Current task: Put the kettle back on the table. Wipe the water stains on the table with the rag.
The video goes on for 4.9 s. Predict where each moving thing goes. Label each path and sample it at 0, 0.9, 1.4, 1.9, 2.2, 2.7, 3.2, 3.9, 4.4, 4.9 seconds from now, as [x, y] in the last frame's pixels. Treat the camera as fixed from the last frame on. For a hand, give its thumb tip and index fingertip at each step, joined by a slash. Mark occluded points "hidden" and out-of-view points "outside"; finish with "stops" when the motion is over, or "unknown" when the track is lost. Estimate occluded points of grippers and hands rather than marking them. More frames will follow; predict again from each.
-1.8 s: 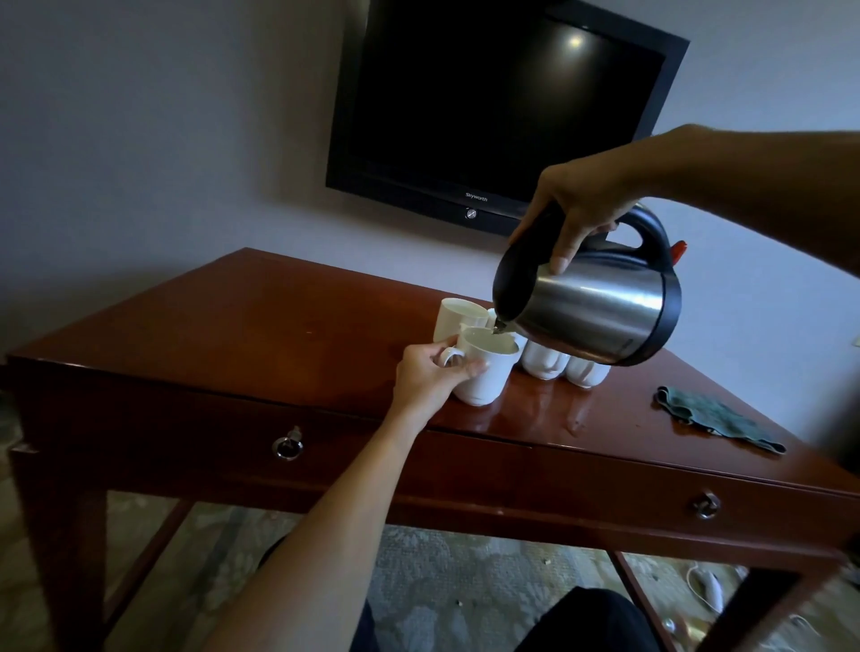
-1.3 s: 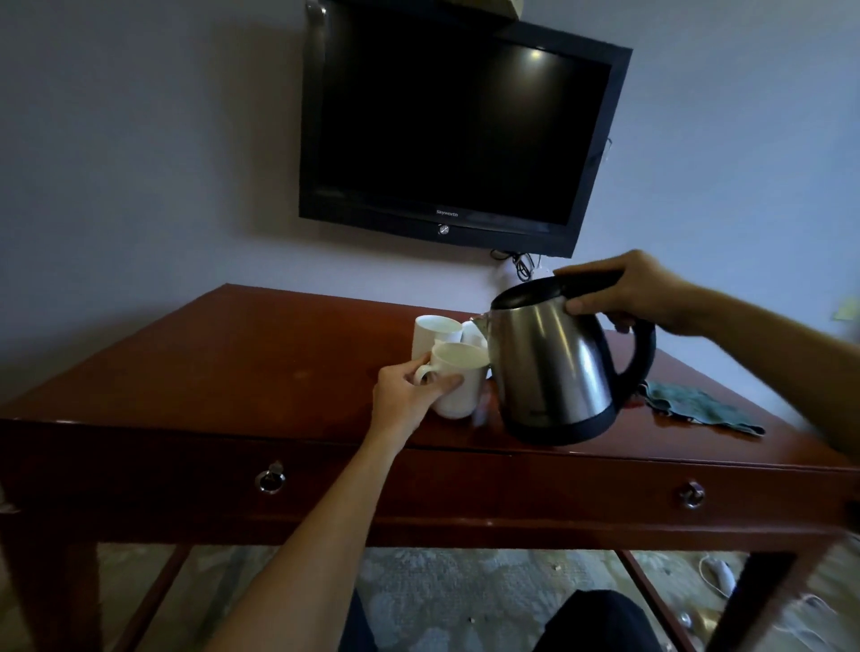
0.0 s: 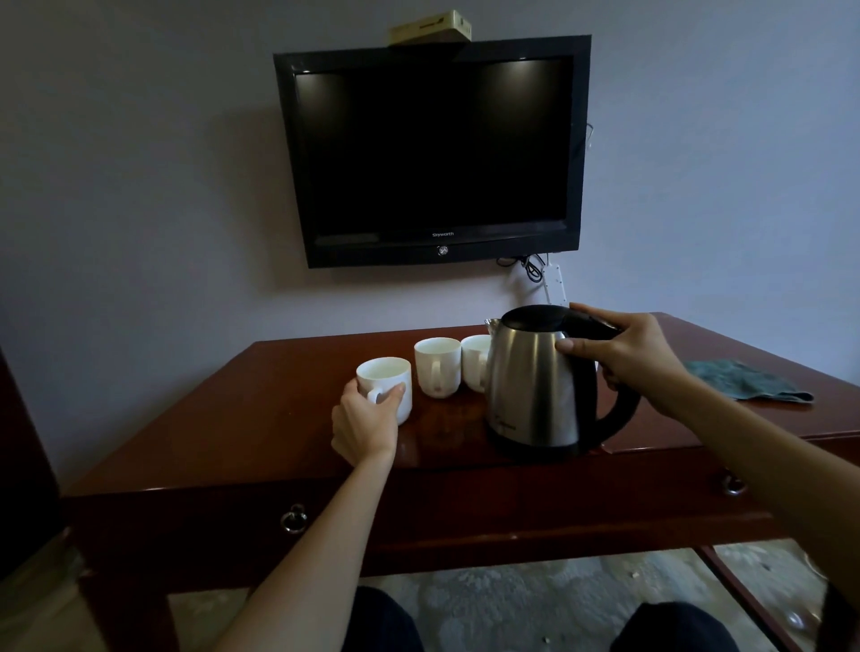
stainless steel kettle with black handle: [544, 380] [546, 383] [545, 383] [687, 312] [686, 296] [648, 314] stops
white ceramic cup: [384, 389] [391, 367] stops
blue-green rag: [746, 382] [746, 382] [746, 382] [746, 382] [746, 382] [746, 382] [746, 382] [716, 370] [666, 396] [508, 420]
left hand: [401, 380]/[365, 383] [409, 361]/[373, 370] [424, 331]/[400, 333] [673, 300]/[632, 278] [696, 273]/[650, 249] [661, 291]/[625, 278] [691, 313]/[674, 303] [718, 374]/[708, 368] [664, 405]/[649, 401] [510, 430]/[502, 416]
right hand: [560, 344]/[570, 304] [561, 344]/[569, 306] [565, 345]/[581, 306] [734, 257]/[754, 228] [723, 242]/[738, 223] [672, 275]/[679, 260] [710, 284]/[724, 273] [723, 380]/[712, 364] [670, 414]/[650, 392] [516, 439]/[502, 413]

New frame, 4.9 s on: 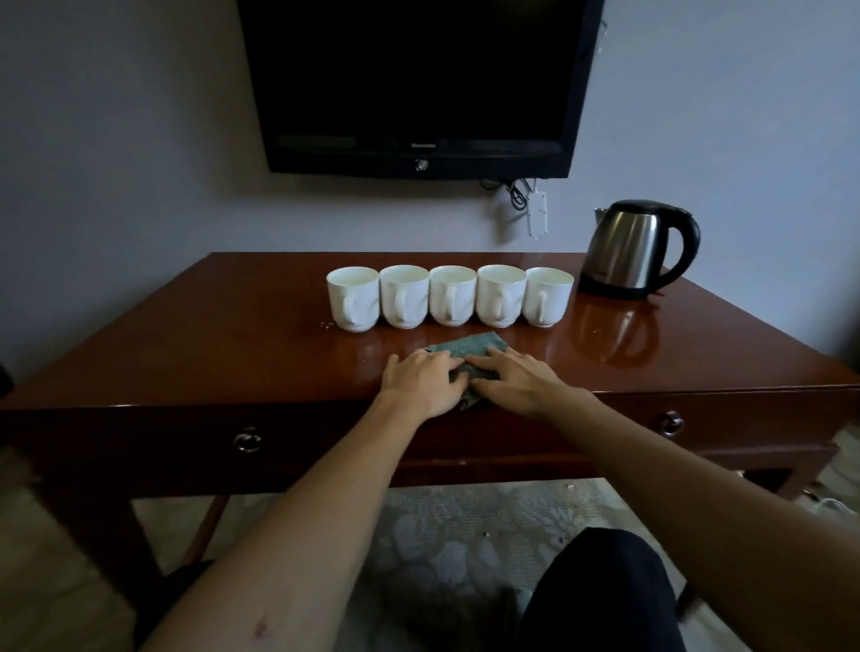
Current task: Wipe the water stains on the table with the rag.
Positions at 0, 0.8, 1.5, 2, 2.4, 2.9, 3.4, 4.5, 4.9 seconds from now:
blue-green rag: [466, 359] [240, 358] [233, 341] [350, 363] [498, 353] [594, 344] [546, 355] [216, 327] [226, 269]
left hand: [468, 369]/[462, 353] [234, 369]/[241, 353] [232, 353]/[240, 340] [345, 370]/[350, 355] [493, 365]/[489, 355] [590, 351]/[585, 340] [548, 366]/[537, 351] [214, 334]/[216, 320] [224, 274]/[226, 266]
right hand: [472, 378]/[462, 351] [240, 377]/[248, 358] [239, 360]/[248, 347] [353, 377]/[352, 360] [501, 370]/[489, 352] [597, 357]/[585, 342] [551, 376]/[538, 354] [215, 344]/[224, 328] [226, 283]/[228, 275]

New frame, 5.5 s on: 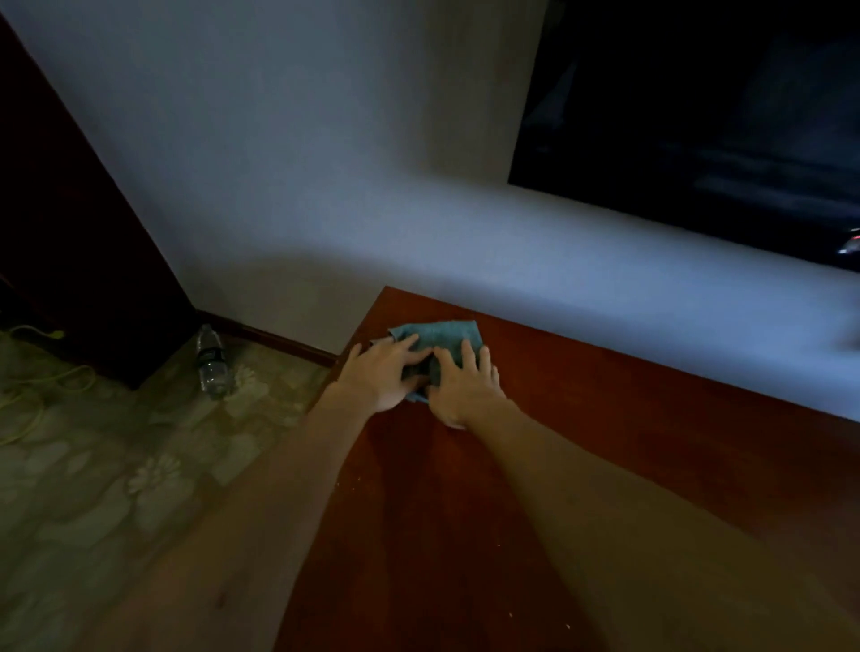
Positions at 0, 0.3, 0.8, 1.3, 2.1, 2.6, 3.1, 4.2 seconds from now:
blue-green rag: [433, 348] [447, 460] [571, 461] [834, 552] outside outside outside outside
left hand: [424, 379]/[435, 347] [438, 501]/[452, 446] [574, 505]/[583, 443] [837, 613]/[819, 545] outside outside outside outside
right hand: [432, 390]/[440, 345] [445, 525]/[458, 447] [569, 516]/[591, 435] [838, 626]/[836, 534] outside outside outside outside

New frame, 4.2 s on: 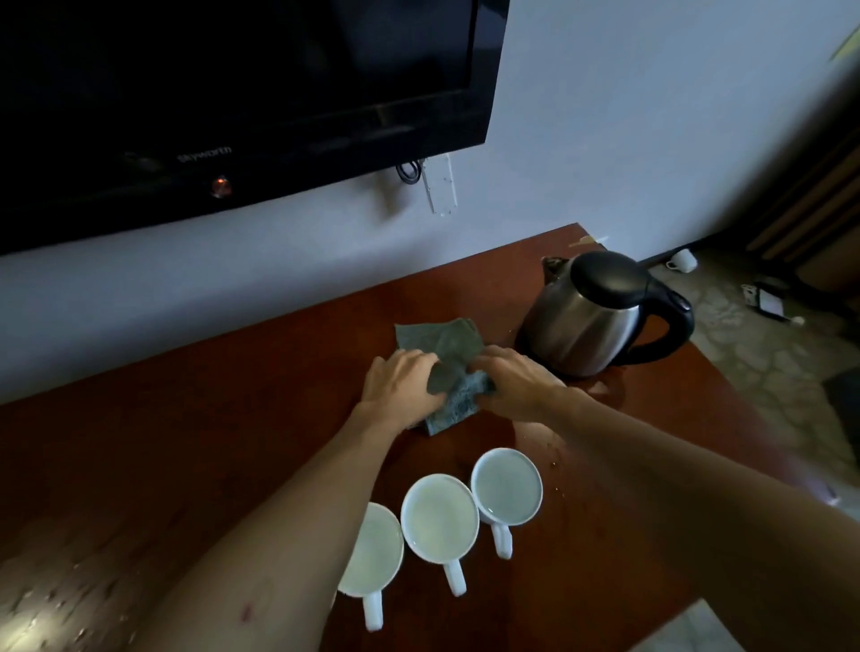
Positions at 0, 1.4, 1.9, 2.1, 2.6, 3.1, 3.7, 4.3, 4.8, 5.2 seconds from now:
blue-green rag: [449, 370] [534, 409] [682, 449] [705, 425] [687, 486] [664, 444] [640, 524] [636, 435] [606, 542] [573, 610]
left hand: [452, 396]/[438, 358] [526, 452]/[540, 390] [654, 482]/[692, 424] [683, 462]/[710, 400] [674, 535]/[688, 454] [668, 489]/[660, 410] [642, 581]/[637, 485] [640, 482]/[626, 402] [648, 597]/[592, 510] outside/[541, 576]
right hand: [475, 398]/[463, 359] [528, 444]/[554, 385] [663, 475]/[705, 424] [696, 455]/[724, 395] [684, 530]/[700, 452] [677, 481]/[682, 414] [653, 566]/[672, 490] [646, 475]/[642, 401] [646, 587]/[596, 492] outside/[548, 553]

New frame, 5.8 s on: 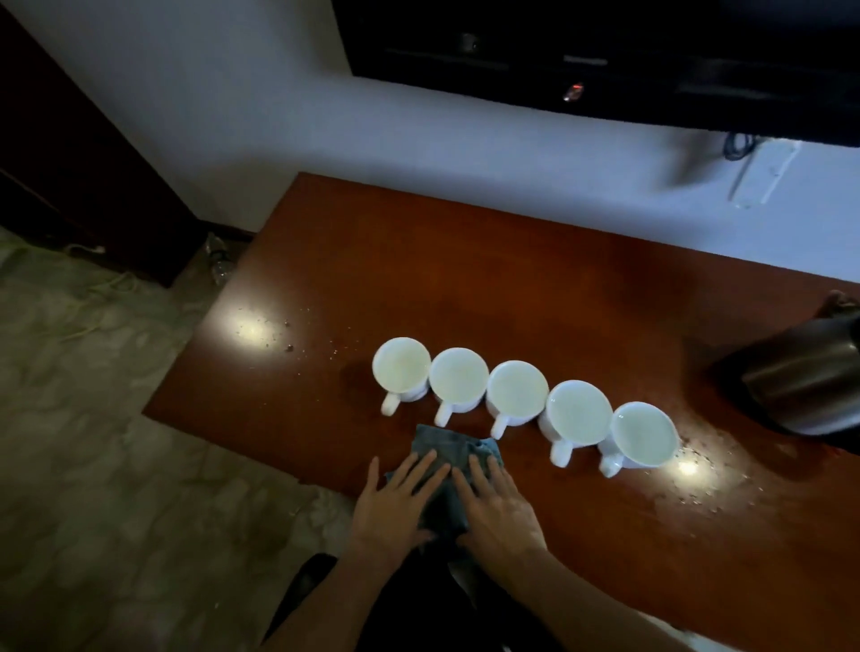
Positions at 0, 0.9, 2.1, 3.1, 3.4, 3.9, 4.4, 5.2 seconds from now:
blue-green rag: [450, 477] [322, 369] [433, 270] [659, 304] [690, 300] [704, 297] [560, 269] [275, 242]
left hand: [431, 523]/[441, 456] [308, 402]/[321, 344] [431, 297]/[433, 247] [635, 335]/[661, 279] [660, 324]/[696, 277] [678, 322]/[713, 276] [537, 295]/[555, 243] [276, 264]/[263, 219]
right hand: [447, 521]/[448, 451] [315, 401]/[337, 346] [431, 302]/[444, 249] [638, 331]/[681, 284] [667, 321]/[715, 281] [671, 321]/[722, 285] [536, 298]/[568, 247] [280, 264]/[276, 216]

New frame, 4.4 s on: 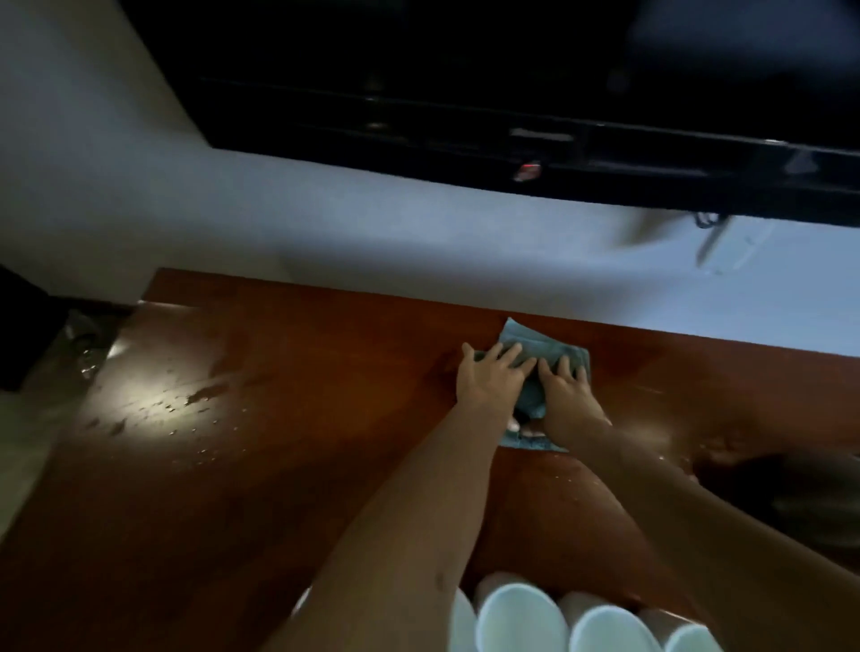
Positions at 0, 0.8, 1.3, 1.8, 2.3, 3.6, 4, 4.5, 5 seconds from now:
blue-green rag: [533, 383] [121, 391] [89, 484] [103, 602] outside outside outside outside outside
left hand: [510, 424]/[521, 347] [124, 428]/[98, 357] [85, 532]/[65, 444] outside/[91, 553] outside/[154, 620] outside outside outside outside
right hand: [509, 426]/[536, 350] [133, 424]/[122, 347] [101, 529]/[102, 436] outside/[119, 548] outside/[181, 624] outside outside outside outside

